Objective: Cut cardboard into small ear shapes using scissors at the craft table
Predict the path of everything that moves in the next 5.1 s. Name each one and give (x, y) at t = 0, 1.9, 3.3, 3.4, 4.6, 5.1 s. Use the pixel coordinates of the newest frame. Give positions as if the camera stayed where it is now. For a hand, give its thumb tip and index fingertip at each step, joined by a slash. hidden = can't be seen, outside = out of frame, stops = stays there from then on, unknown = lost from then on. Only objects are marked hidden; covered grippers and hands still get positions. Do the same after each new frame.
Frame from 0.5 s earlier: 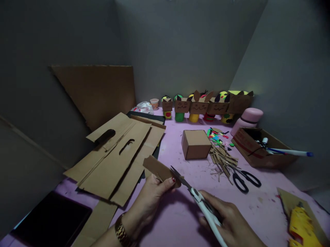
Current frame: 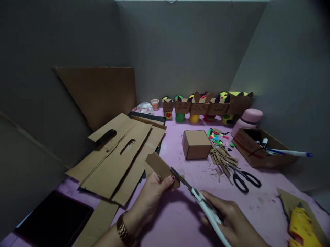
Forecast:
white-handled scissors: (197, 196) (197, 199) (196, 197) (198, 194) (200, 205) (199, 201)
cardboard ear piece: (164, 172) (171, 179) (172, 181) (176, 177) (171, 185) (174, 178)
left hand: (176, 177)/(174, 179) (179, 179)/(177, 184) (176, 179)/(178, 183) (174, 180)/(183, 181) (170, 193)/(176, 191) (173, 180)/(170, 176)
right hand: (203, 220)/(194, 205) (201, 227)/(190, 201) (199, 228)/(188, 205) (200, 222)/(190, 200) (218, 234)/(194, 212) (221, 233)/(199, 212)

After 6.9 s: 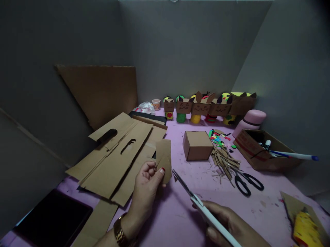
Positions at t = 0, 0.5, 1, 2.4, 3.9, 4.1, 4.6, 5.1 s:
white-handled scissors: (196, 201) (196, 201) hidden (198, 195) (197, 193) (199, 191) (201, 192) (217, 193)
cardboard ear piece: (164, 165) (165, 166) (172, 175) (176, 181) (173, 188) (171, 185) (167, 182) (162, 179)
notched cardboard offcut: hidden hidden hidden hidden hidden (177, 157) (180, 165) (209, 180)
left hand: (167, 169)/(158, 167) (168, 171)/(159, 169) (175, 176)/(167, 176) (178, 178)/(172, 176) (176, 176)/(170, 173) (173, 173)/(169, 166) (166, 170)/(161, 161) (161, 168)/(157, 162)

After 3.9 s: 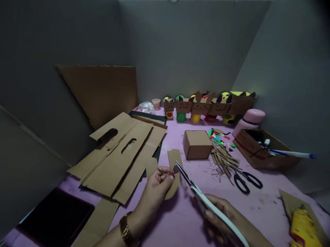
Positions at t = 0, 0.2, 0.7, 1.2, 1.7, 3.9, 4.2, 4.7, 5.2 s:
white-handled scissors: (196, 191) (198, 189) (201, 190) (216, 190) (230, 167) (227, 173) (225, 173) (228, 173) (218, 177)
cardboard ear piece: (173, 186) (171, 183) (167, 180) (162, 178) (167, 181) (209, 188) (206, 187) (206, 186) (202, 185)
notched cardboard offcut: hidden (177, 156) (180, 164) (207, 177) stops
left hand: (176, 174)/(170, 172) (173, 171)/(168, 164) (166, 168)/(161, 160) (161, 167)/(157, 160) (167, 171)/(162, 162) (211, 187)/(213, 192) (207, 184)/(209, 201) (214, 197)/(209, 190) (202, 183)/(199, 188)
right hand: (203, 215)/(191, 204) (207, 208)/(196, 204) (210, 205)/(193, 205) (239, 212)/(203, 199) (227, 182)/(216, 171) (217, 187)/(215, 171) (215, 187)/(213, 170) (216, 187)/(217, 169) (208, 195)/(209, 173)

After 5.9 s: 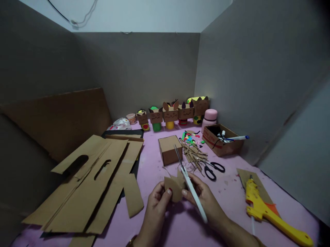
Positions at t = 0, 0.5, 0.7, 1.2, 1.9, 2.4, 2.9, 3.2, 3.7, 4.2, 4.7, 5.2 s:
white-handled scissors: (186, 176) (186, 175) (186, 175) (192, 175) (177, 187) (174, 191) stops
cardboard ear piece: (173, 189) (177, 189) (177, 188) (167, 182) (152, 177) (149, 181) (151, 182) (152, 183) (152, 183) (154, 185) (156, 187) (156, 187)
left hand: (173, 189)/(176, 186) (184, 198)/(182, 185) (184, 197)/(183, 188) (173, 188)/(171, 182) (160, 181)/(159, 178) (158, 183)/(159, 181) (159, 185)/(160, 180) (159, 185)/(160, 180) (160, 185)/(160, 182) (160, 185)/(162, 182) (162, 186)/(164, 188) (163, 187)/(164, 188)
right hand: (180, 194)/(181, 174) (179, 197)/(179, 177) (179, 196)/(180, 177) (185, 186)/(184, 171) (182, 205)/(173, 184) (181, 210)/(173, 186) (182, 210)/(174, 188) (181, 212)/(173, 190) (180, 212)/(171, 192) (181, 212)/(172, 195) (182, 210)/(173, 193) (182, 210)/(173, 196)

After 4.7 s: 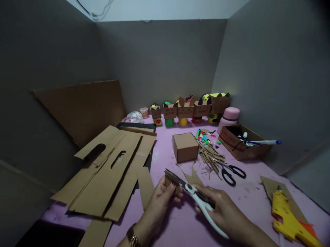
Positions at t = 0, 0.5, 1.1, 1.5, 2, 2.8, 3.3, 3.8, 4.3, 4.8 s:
white-handled scissors: (191, 190) (191, 191) (191, 191) (194, 186) (196, 179) (198, 177) (198, 177) (194, 186) (198, 180) (198, 187)
cardboard ear piece: (171, 183) (171, 182) (173, 183) (175, 185) (180, 189) (188, 195) (189, 197) (182, 194) (188, 196) (181, 191)
left hand: (178, 183)/(179, 184) (179, 183)/(179, 185) (181, 185)/(181, 189) (180, 185)/(180, 187) (179, 184)/(183, 181) (184, 192)/(192, 184) (188, 201)/(194, 186) (190, 197)/(184, 195) (183, 186)/(189, 203) (182, 187)/(181, 192)
right hand: (198, 210)/(187, 191) (198, 210)/(188, 194) (197, 210)/(186, 197) (195, 203)/(187, 184) (194, 196)/(189, 179) (193, 199)/(191, 181) (196, 199)/(191, 181) (190, 216)/(188, 182) (192, 206)/(191, 181) (195, 206)/(191, 180)

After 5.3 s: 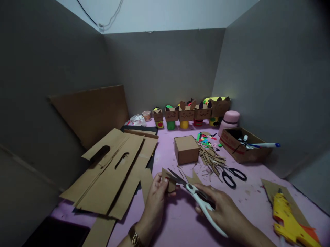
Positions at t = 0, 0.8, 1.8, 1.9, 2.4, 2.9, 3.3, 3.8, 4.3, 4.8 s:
white-handled scissors: (192, 190) (189, 194) (189, 196) (189, 196) (190, 196) (191, 196) (190, 196) (190, 195) (190, 195) (198, 180)
cardboard ear piece: (169, 181) (167, 184) (167, 185) (167, 185) (169, 185) (170, 188) (171, 189) (174, 190) (174, 189) (189, 193)
left hand: (172, 176)/(171, 175) (172, 179)/(172, 179) (171, 179)/(173, 183) (171, 180)/(173, 183) (173, 180)/(174, 181) (175, 182)/(177, 182) (175, 182)/(176, 183) (178, 183)/(179, 185) (177, 184)/(179, 186) (186, 195)/(189, 195)
right hand: (199, 211)/(191, 188) (196, 215)/(186, 193) (196, 217)/(186, 197) (196, 217)/(186, 197) (197, 216)/(186, 198) (199, 216)/(187, 199) (198, 214)/(186, 199) (196, 214)/(187, 200) (195, 216)/(185, 198) (195, 191)/(190, 184)

